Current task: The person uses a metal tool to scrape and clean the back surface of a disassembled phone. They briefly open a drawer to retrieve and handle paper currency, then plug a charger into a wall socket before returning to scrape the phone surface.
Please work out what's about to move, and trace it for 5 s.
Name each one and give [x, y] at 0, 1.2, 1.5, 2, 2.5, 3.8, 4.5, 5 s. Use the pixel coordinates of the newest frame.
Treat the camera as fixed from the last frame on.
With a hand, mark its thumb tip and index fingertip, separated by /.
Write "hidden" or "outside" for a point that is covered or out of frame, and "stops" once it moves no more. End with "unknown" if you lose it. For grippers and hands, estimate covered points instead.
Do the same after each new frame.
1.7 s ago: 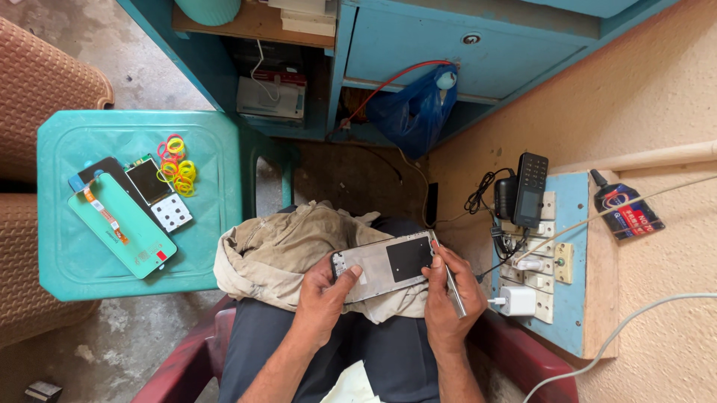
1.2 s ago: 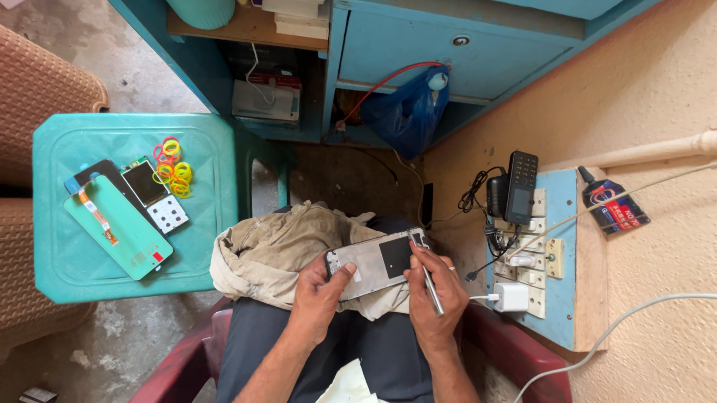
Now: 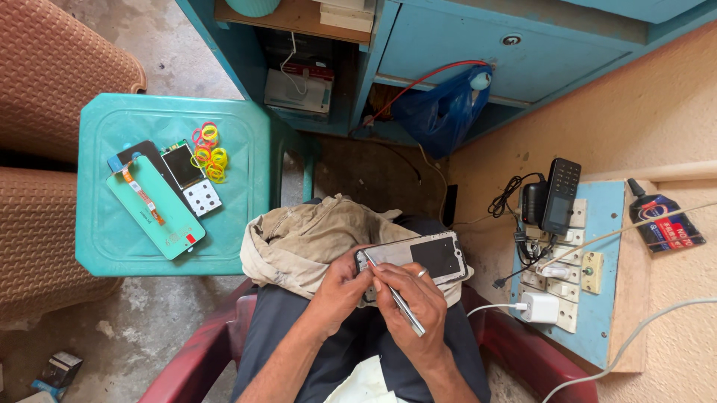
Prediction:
disassembled phone frame: [412, 263] [409, 264] [407, 265] [401, 264] [404, 266] [395, 268] stops
metal cutter with red slider: [397, 298] [406, 300] [403, 301] [437, 292] [463, 283] [457, 282] [462, 277] [464, 277]
right hand: [378, 278]/[381, 268] [396, 278]/[401, 269] [394, 278]/[397, 268] [422, 268]/[421, 260] [444, 263]/[443, 249] [440, 260]/[444, 247] [443, 256]/[446, 240] [442, 254]/[443, 238]

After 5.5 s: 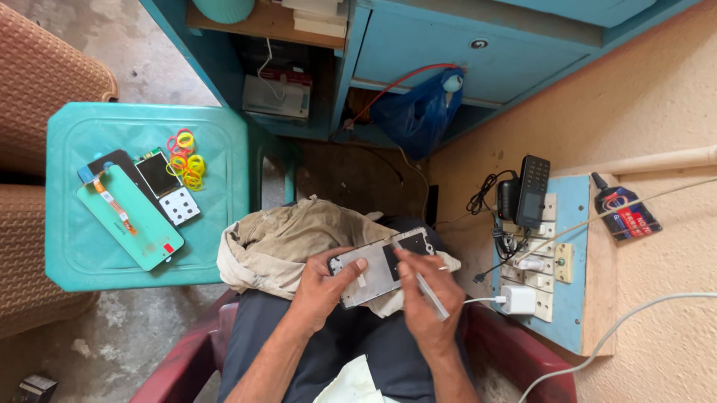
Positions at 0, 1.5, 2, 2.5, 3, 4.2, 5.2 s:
metal cutter with red slider: [423, 284] [449, 225] [416, 300] [409, 293] [410, 293] [451, 275] [448, 274]
right hand: [406, 265]/[406, 250] [430, 215]/[436, 202] [396, 283]/[395, 268] [388, 273]/[392, 260] [389, 274]/[392, 266] [434, 256]/[438, 243] [433, 255]/[438, 246]

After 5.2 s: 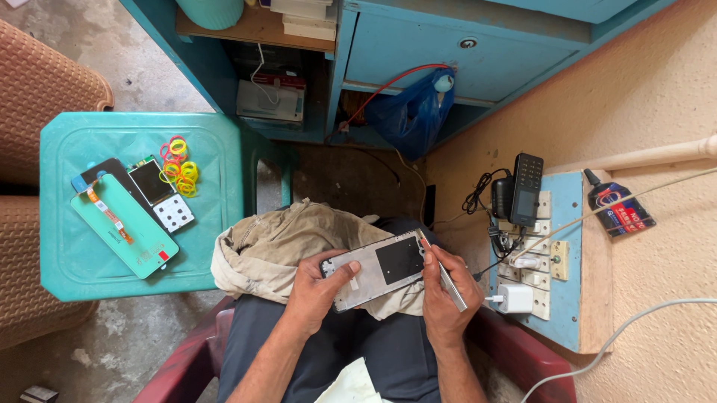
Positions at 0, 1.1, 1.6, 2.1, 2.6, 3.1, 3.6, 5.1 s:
metal cutter with red slider: [445, 274] [432, 276] [429, 280] [431, 279] [434, 276] [404, 294] [383, 301] [388, 303]
right hand: [429, 256]/[434, 246] [418, 258]/[424, 249] [416, 260]/[421, 249] [417, 260]/[421, 248] [421, 257]/[424, 245] [390, 267]/[392, 259] [374, 279]/[377, 269] [372, 281]/[373, 272]

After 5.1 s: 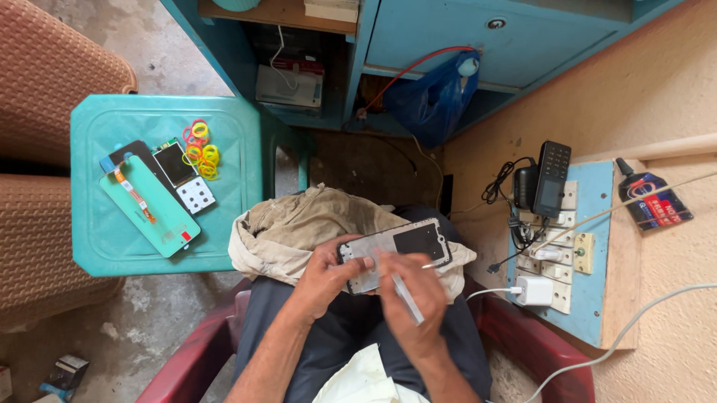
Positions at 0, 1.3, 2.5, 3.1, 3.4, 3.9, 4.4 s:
metal cutter with red slider: [402, 290] [461, 262] [454, 265] [441, 266] [436, 270] [413, 278] [412, 280]
right hand: [386, 268]/[387, 259] [446, 240]/[449, 230] [436, 243]/[440, 232] [429, 246]/[432, 235] [420, 248]/[422, 236] [399, 258]/[401, 246] [403, 260]/[405, 250]

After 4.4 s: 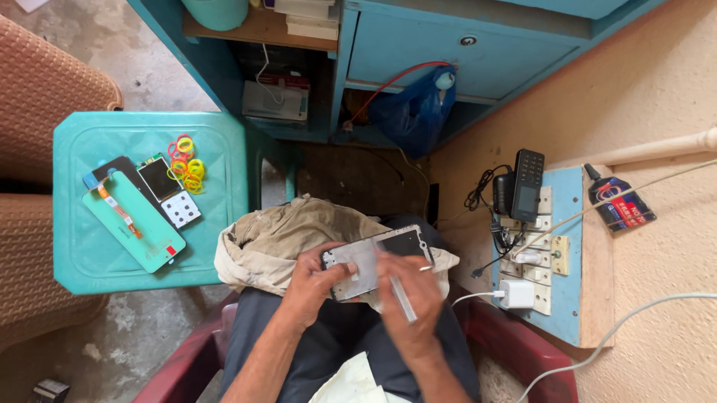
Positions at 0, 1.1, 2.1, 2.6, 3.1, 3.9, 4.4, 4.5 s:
disassembled phone frame: [376, 263] [373, 264] [375, 263] [369, 273] [360, 269] [375, 276] stops
metal cutter with red slider: [398, 289] [420, 284] [411, 280] [460, 277] [441, 270] outside outside outside
left hand: [353, 267]/[356, 251] [354, 270]/[358, 254] [354, 270]/[357, 251] [346, 279]/[345, 248] [339, 266]/[333, 241] [344, 268]/[344, 253] [351, 267]/[350, 250] [354, 267]/[352, 250]
right hand: [389, 270]/[390, 259] [399, 262]/[397, 257] [400, 262]/[401, 253] [451, 258]/[445, 249] [430, 261]/[422, 247] outside outside [543, 50]/[543, 44]

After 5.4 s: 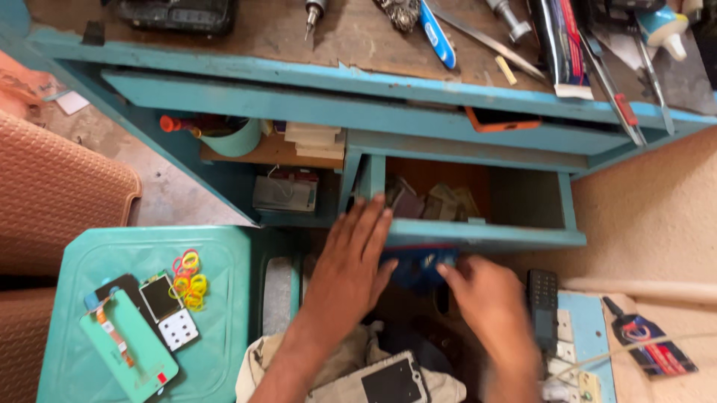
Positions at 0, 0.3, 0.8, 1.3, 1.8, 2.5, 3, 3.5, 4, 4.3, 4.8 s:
blue wooden drawer: [470, 218] [452, 220] stops
purple banknote: [406, 201] [406, 201] [406, 201] [406, 201] [406, 201] [406, 201] [400, 202] [407, 158] [370, 106] [359, 108] [354, 112]
folded grey-green banknotes: [445, 205] [445, 205] [445, 205] [424, 193] [440, 182] [440, 176] hidden hidden hidden hidden hidden
left hand: [394, 259]/[387, 209] [380, 278]/[386, 236] [370, 284]/[382, 249] [366, 280]/[379, 244] [371, 258]/[379, 224] [363, 260]/[373, 226] [360, 265]/[372, 228] [393, 216]/[408, 182] [368, 191]/[354, 161] [364, 201]/[346, 159] [404, 209]/[377, 189]
right hand: [442, 260]/[458, 263] [447, 204]/[435, 193] [439, 240]/[431, 221] [421, 203]/[418, 197] [443, 176]/[446, 167] [460, 172]/[466, 141] [413, 224]/[416, 210] [415, 213]/[410, 222] [426, 221]/[421, 199] [432, 219]/[422, 200] [420, 206]/[415, 214]

